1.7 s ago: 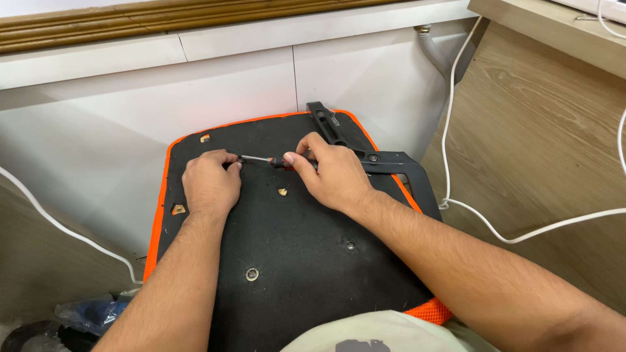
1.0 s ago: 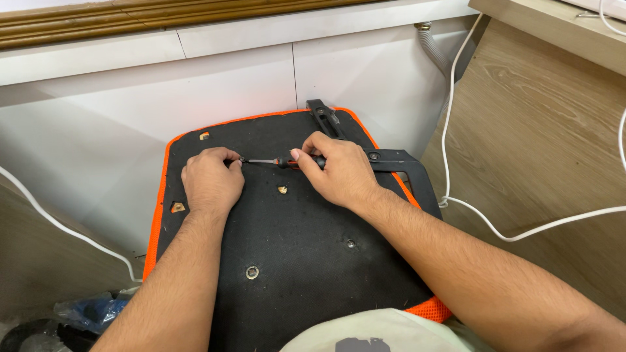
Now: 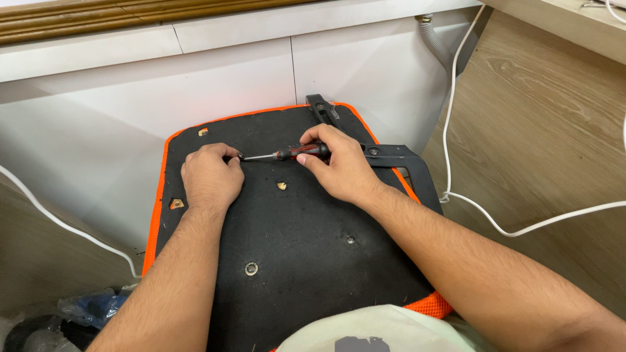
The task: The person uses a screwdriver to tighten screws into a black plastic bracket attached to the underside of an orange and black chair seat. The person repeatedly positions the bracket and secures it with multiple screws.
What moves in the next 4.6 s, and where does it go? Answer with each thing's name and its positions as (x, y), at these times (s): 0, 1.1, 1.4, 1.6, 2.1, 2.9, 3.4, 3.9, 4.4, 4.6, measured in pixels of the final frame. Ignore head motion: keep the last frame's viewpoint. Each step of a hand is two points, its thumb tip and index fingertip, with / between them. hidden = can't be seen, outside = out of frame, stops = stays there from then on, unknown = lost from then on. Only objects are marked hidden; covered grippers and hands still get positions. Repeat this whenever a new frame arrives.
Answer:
red and black screwdriver: (287, 154) (285, 150) (287, 149) (286, 144) (282, 143) (283, 141) (280, 141) (276, 146) stops
right hand: (299, 157)/(303, 141) (298, 156)/(301, 139) (298, 145)/(310, 132) (296, 146)/(305, 119) (285, 146)/(306, 119) (293, 147)/(313, 121) (288, 152)/(301, 121) (280, 148)/(308, 137) (282, 150)/(303, 145) (284, 161)/(300, 146)

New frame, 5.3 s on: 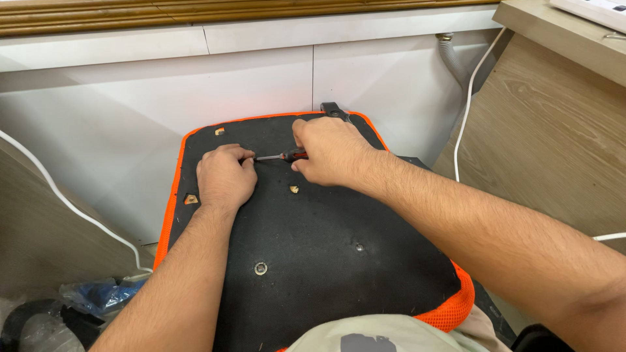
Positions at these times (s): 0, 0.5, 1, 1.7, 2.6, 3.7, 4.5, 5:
red and black screwdriver: (294, 154) (294, 154) (290, 160) (295, 159) (352, 127) (364, 132) (359, 114) (366, 125)
small dark screw: (253, 159) (253, 158) (252, 160) (254, 160) hidden (300, 156) (326, 150) (327, 151)
left hand: (248, 161)/(251, 158) (249, 162)/(251, 158) (246, 163)/(251, 158) (249, 166)/(252, 160) (257, 145)/(258, 146) (298, 161)/(298, 157) (322, 150)/(324, 146) (324, 153)/(324, 149)
right hand: (292, 168)/(309, 151) (294, 166)/(312, 150) (293, 166)/(318, 163) (303, 161)/(324, 161) (367, 111)/(389, 104) (370, 120)/(396, 99) (361, 95)/(380, 69) (372, 110)/(398, 90)

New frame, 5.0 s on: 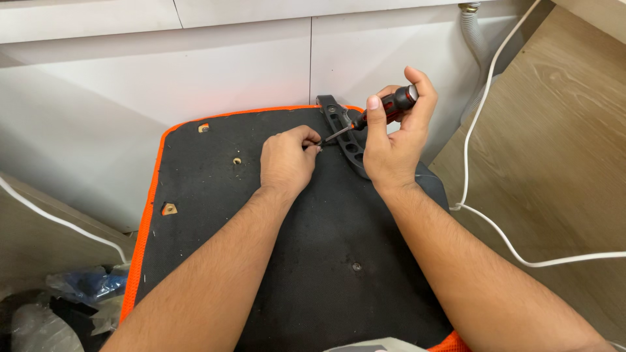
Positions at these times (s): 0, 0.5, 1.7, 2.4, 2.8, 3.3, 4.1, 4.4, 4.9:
red and black screwdriver: (365, 118) (364, 127) (369, 120) (369, 118) (371, 120) (371, 117) (344, 101) (363, 100) (353, 96)
left hand: (316, 147)/(316, 141) (314, 148)/(314, 132) (325, 153)/(314, 122) (325, 156)/(314, 126) (323, 155)/(316, 126) (323, 153)/(318, 133) (321, 152)/(318, 135) (325, 151)/(321, 137) (315, 144)/(319, 134)
right hand: (373, 100)/(406, 75) (372, 109)/(403, 82) (378, 105)/(414, 79) (382, 102)/(410, 80) (384, 102)/(411, 80) (382, 94)/(411, 70) (324, 106)/(328, 112) (342, 107)/(344, 98) (331, 117)/(338, 97)

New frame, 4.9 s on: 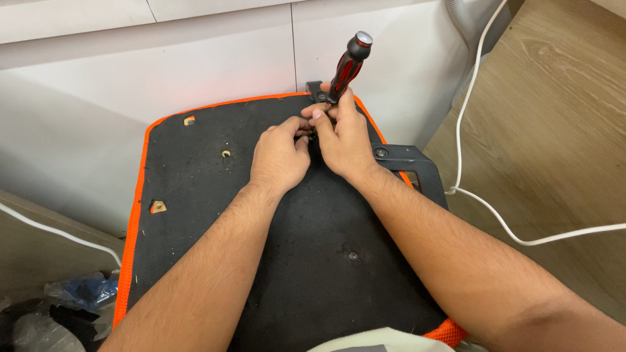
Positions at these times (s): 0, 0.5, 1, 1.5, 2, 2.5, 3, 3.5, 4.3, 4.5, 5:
red and black screwdriver: (338, 86) (326, 88) (332, 79) (330, 88) (334, 87) (335, 90) (332, 99) (322, 96) (317, 90) (317, 93) (325, 92)
left hand: (304, 138)/(307, 127) (298, 135)/(304, 126) (308, 140)/(308, 129) (310, 142)/(307, 131) (313, 143)/(309, 129) (315, 145)/(308, 126) (315, 145)/(307, 129) (316, 151)/(316, 140) (317, 159)/(315, 142) (325, 163)/(319, 135) (328, 172)/(319, 131)
right hand: (317, 109)/(324, 88) (311, 115)/(315, 116) (314, 115)/(318, 112) (310, 123)/(314, 122) (310, 116)/(318, 124) (312, 118)/(315, 125) (310, 117)/(314, 127) (302, 117)/(310, 122) (306, 118)/(311, 119) stops

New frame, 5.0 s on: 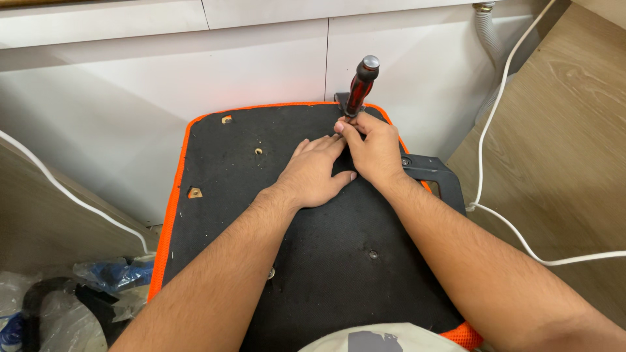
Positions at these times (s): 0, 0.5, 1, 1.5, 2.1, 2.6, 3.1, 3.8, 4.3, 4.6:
red and black screwdriver: (355, 101) (349, 109) (351, 104) (350, 101) (357, 105) (361, 98) (364, 99) (375, 95) (374, 99) (376, 108)
left hand: (352, 176)/(346, 137) (353, 175)/(345, 140) (352, 176)/(345, 139) (353, 176)/(344, 137) (351, 176)/(342, 143) (352, 176)/(343, 139) (352, 175)/(338, 152) stops
right hand: (339, 125)/(341, 126) (337, 130)/(341, 133) (341, 127)/(341, 131) (338, 127)/(341, 128) (337, 132)/(342, 131) (339, 128)/(344, 125) (346, 126)/(346, 125) (355, 118)/(357, 124) (349, 118)/(354, 121) (348, 118)/(355, 124)

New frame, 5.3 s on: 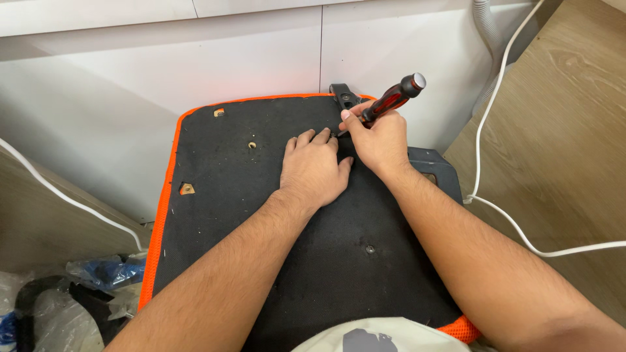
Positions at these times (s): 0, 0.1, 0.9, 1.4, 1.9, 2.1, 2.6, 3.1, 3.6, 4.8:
red and black screwdriver: (377, 110) (376, 116) (376, 123) (380, 115) (390, 115) (386, 117) (380, 121) (380, 120) (386, 120) (381, 125)
left hand: (348, 163)/(331, 142) (347, 163)/(330, 142) (347, 162)/(332, 142) (348, 165)/(333, 142) (341, 161)/(333, 139) (340, 162)/(334, 138) (342, 165)/(334, 140) (345, 159)/(338, 141) (337, 150)/(331, 145) (332, 135)/(329, 117)
right hand: (346, 114)/(349, 118) (345, 120)/(349, 121) (341, 131)/(344, 132) (344, 125)/(347, 127) (351, 113)/(352, 116) (347, 116)/(350, 118) (343, 127)/(349, 131) (343, 128)/(345, 132) (350, 117)/(354, 121) (347, 120)/(349, 121)

